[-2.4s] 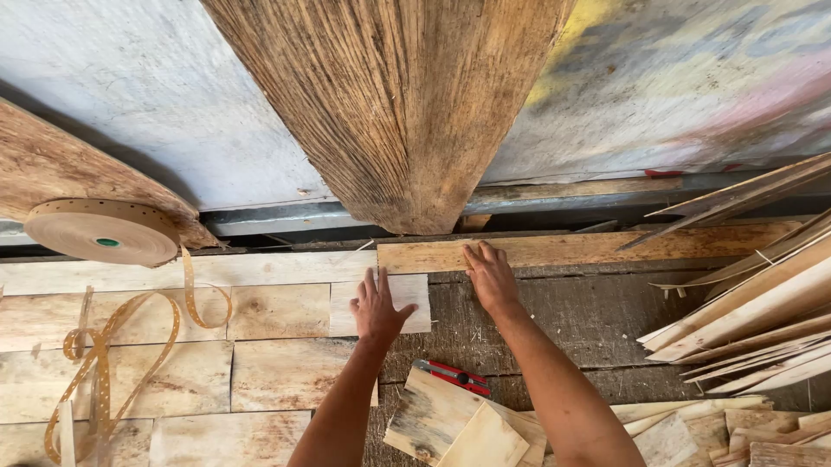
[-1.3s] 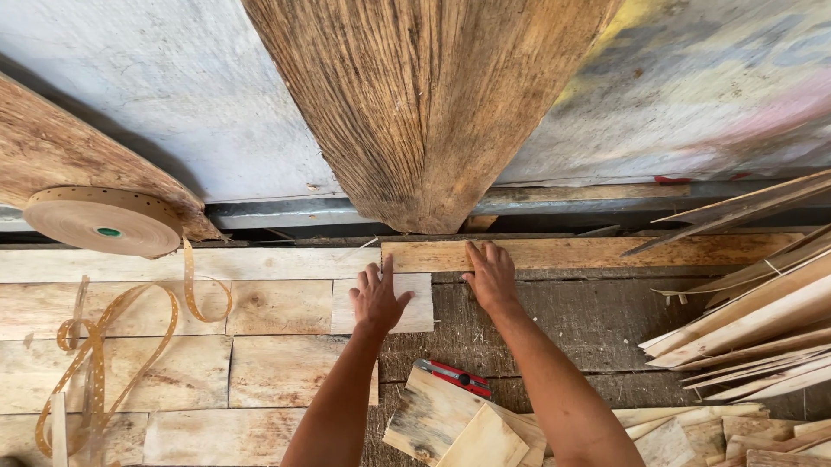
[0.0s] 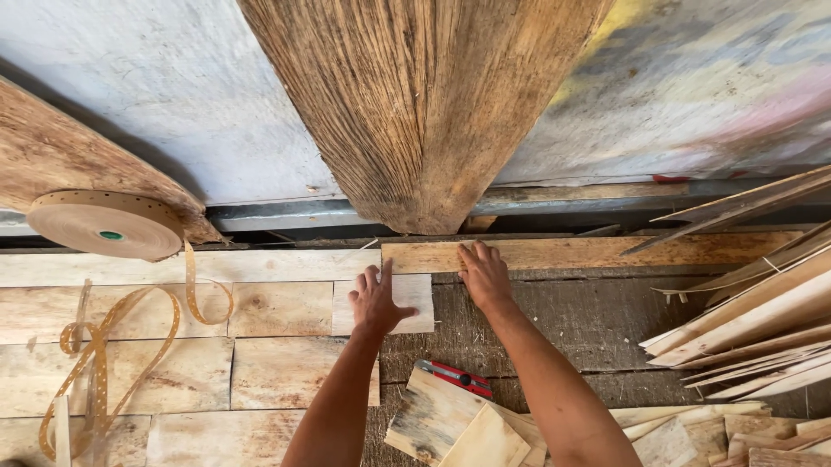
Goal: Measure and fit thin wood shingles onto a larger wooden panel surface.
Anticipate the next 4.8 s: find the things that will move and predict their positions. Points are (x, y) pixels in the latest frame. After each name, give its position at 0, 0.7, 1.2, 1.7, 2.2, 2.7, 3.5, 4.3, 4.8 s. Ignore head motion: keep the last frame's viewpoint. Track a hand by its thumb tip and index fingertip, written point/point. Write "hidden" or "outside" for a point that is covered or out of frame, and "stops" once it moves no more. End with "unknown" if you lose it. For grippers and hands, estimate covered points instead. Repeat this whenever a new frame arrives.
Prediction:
red utility knife: (456, 377) (456, 377) (447, 371) (458, 372) (441, 310) (412, 279) (405, 275) (406, 284) (408, 276)
left hand: (418, 318)/(387, 259) (418, 314)/(387, 263) (408, 312)/(389, 271) (410, 316)/(388, 265) (400, 314)/(398, 244) (402, 312)/(399, 243) (400, 307)/(404, 248) stops
right hand: (460, 277)/(462, 247) (457, 276)/(458, 245) (457, 380)/(454, 368) (461, 379)/(463, 370) (437, 321)/(444, 310) (410, 294)/(424, 268) (402, 288)/(417, 266) (394, 298)/(412, 283) (402, 294)/(422, 266)

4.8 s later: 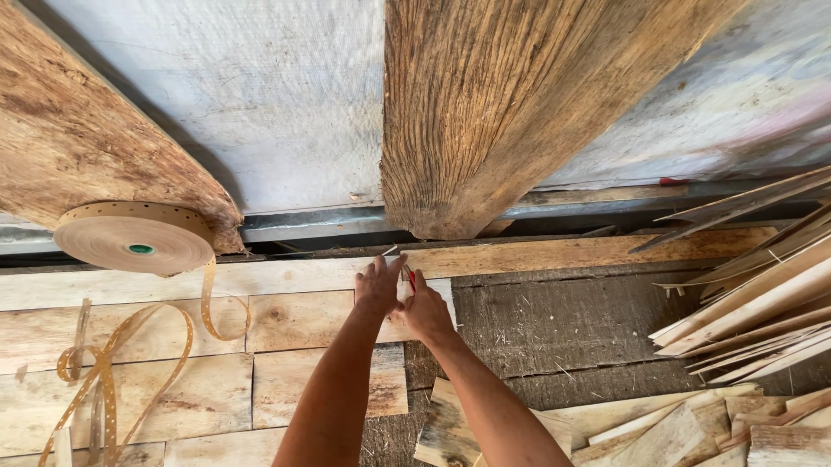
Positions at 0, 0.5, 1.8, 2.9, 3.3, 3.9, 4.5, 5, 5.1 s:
red utility knife: (412, 279) (409, 279) (457, 280) (459, 264) (456, 260) (471, 260) (463, 259) (459, 261) (459, 265)
left hand: (402, 311)/(402, 253) (398, 313)/(400, 256) (402, 306)/(402, 259) (427, 297)/(432, 264) (421, 300)/(432, 265) (421, 305)/(435, 264) (437, 301)/(446, 264) stops
right hand: (405, 297)/(423, 269) (398, 300)/(417, 269) (457, 292)/(468, 266) (457, 275)/(469, 246) (453, 274)/(466, 245) (467, 272)/(481, 243) (460, 276)/(472, 247) (454, 281)/(469, 249) (458, 285)/(469, 254)

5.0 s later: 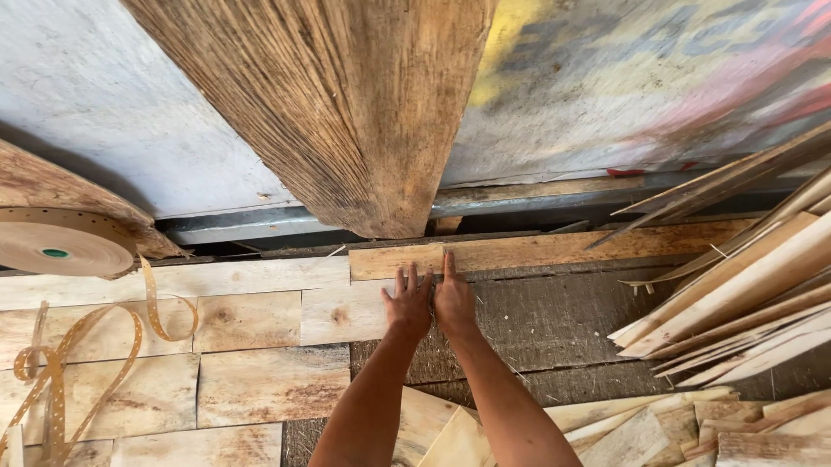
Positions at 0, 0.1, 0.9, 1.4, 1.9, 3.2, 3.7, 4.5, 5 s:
red utility knife: (444, 263) (444, 267) (444, 259) (441, 259) (445, 286) (445, 260) (441, 259) (451, 306) (457, 318)
left hand: (424, 306)/(429, 269) (420, 308)/(428, 268) (409, 308)/(426, 266) (406, 310)/(426, 268) (409, 308)/(425, 266) (407, 311)/(426, 269) (409, 311)/(425, 268) (406, 311)/(423, 269) (406, 309)/(393, 282)
right hand: (439, 284)/(454, 251) (442, 288)/(454, 255) (442, 277)/(456, 243) (438, 265)/(453, 242) (445, 301)/(457, 272) (443, 274)/(455, 243) (441, 274)/(453, 243) (452, 318)/(461, 291) (432, 286)/(433, 269)

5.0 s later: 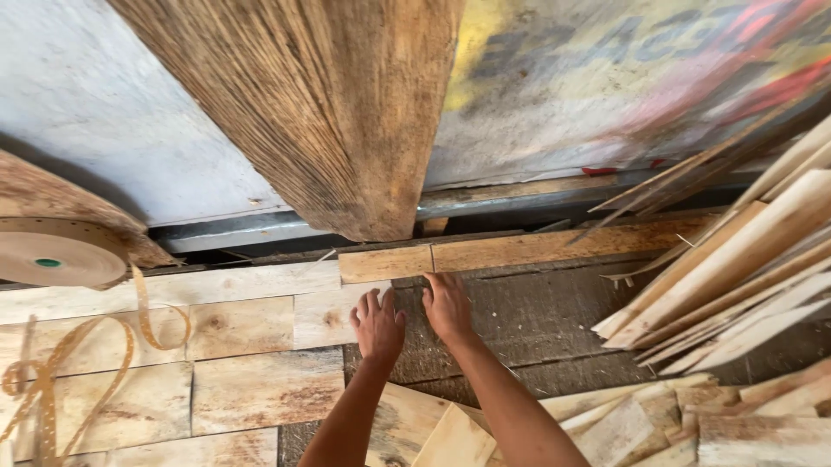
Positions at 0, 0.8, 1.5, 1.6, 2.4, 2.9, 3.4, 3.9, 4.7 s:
red utility knife: (451, 321) (461, 339) (451, 328) (455, 327) (432, 283) (394, 288) (383, 290) (414, 292) (461, 295)
long orange-brown wood strip: (575, 244) (575, 244) (575, 244) (575, 244) (542, 248) (504, 252) (494, 254) (496, 257) (510, 251)
short wood strip offcut: (386, 263) (381, 263) (437, 381) stops
left hand: (402, 313)/(388, 287) (396, 319)/(385, 290) (386, 324)/(385, 296) (385, 324)/(385, 295) (385, 325)/(351, 289) stops
right hand: (426, 290)/(427, 273) (428, 263)/(419, 249) (455, 341)/(465, 325) (455, 333)/(465, 324) (432, 291)/(437, 285) (398, 299)/(400, 292) (385, 299)/(390, 292) (417, 301)/(419, 298) (462, 302)/(466, 286)

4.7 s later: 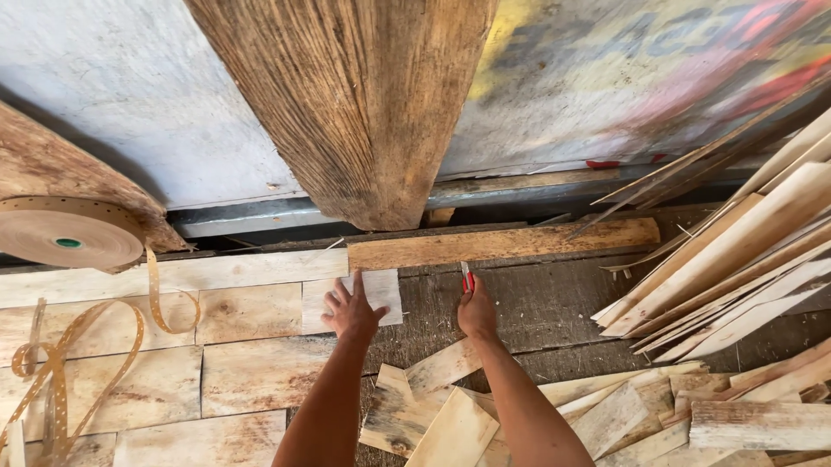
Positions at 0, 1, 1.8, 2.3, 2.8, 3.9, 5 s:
red utility knife: (467, 282) (455, 281) (507, 336) (522, 376) (531, 443) (533, 431) (584, 421)
short wood strip offcut: (445, 366) (445, 366) (458, 366) (480, 418) outside hidden hidden
wide shingle with dark gray stain: (404, 415) (404, 415) (404, 415) (404, 415) (404, 415) (404, 415) (461, 401)
smooth pale yellow shingle: (453, 432) (453, 432) (453, 432) (453, 432) outside (462, 457) (569, 392)
left hand: (389, 313)/(357, 268) (389, 312)/(356, 268) (422, 365)/(410, 352) (431, 406)/(429, 392) outside/(471, 466) (440, 463)/(436, 454) (434, 423)/(433, 433)
right hand: (468, 288)/(473, 273) (456, 288)/(460, 272) (497, 342)/(513, 340) (510, 375)/(511, 380) (512, 439)/(514, 435) (519, 442)/(525, 427) (568, 434)/(578, 421)

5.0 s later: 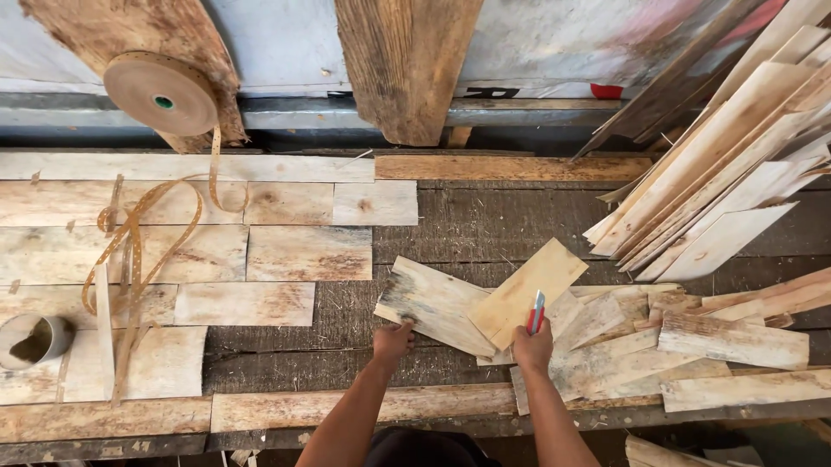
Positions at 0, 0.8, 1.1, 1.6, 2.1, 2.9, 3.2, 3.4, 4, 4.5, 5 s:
red utility knife: (536, 315) (494, 318) (474, 327) (410, 346) (414, 327) (392, 307) (389, 308) (389, 308) (393, 332) (390, 315) (432, 332)
wide shingle with dark gray stain: (438, 306) (408, 296) (385, 344) (318, 345) (327, 326) (323, 324) stops
left hand: (413, 322)/(412, 332) (369, 308)/(369, 305) (354, 298)/(363, 297) (353, 308)/(354, 303) (373, 337)/(381, 307) (364, 343)/(378, 303) (364, 342)/(378, 303) (361, 346)/(378, 303) (360, 344)/(375, 304) (359, 346)/(378, 304) (365, 343)/(372, 308)
right hand: (522, 325)/(532, 318) (483, 320)/(481, 310) (465, 315)/(464, 305) (394, 339)/(396, 343) (409, 325)/(411, 322) (384, 318)/(403, 292) (383, 317)/(401, 292) (383, 316)/(401, 292) (391, 346)/(405, 319) (386, 328)/(401, 300) (431, 337)/(438, 329)

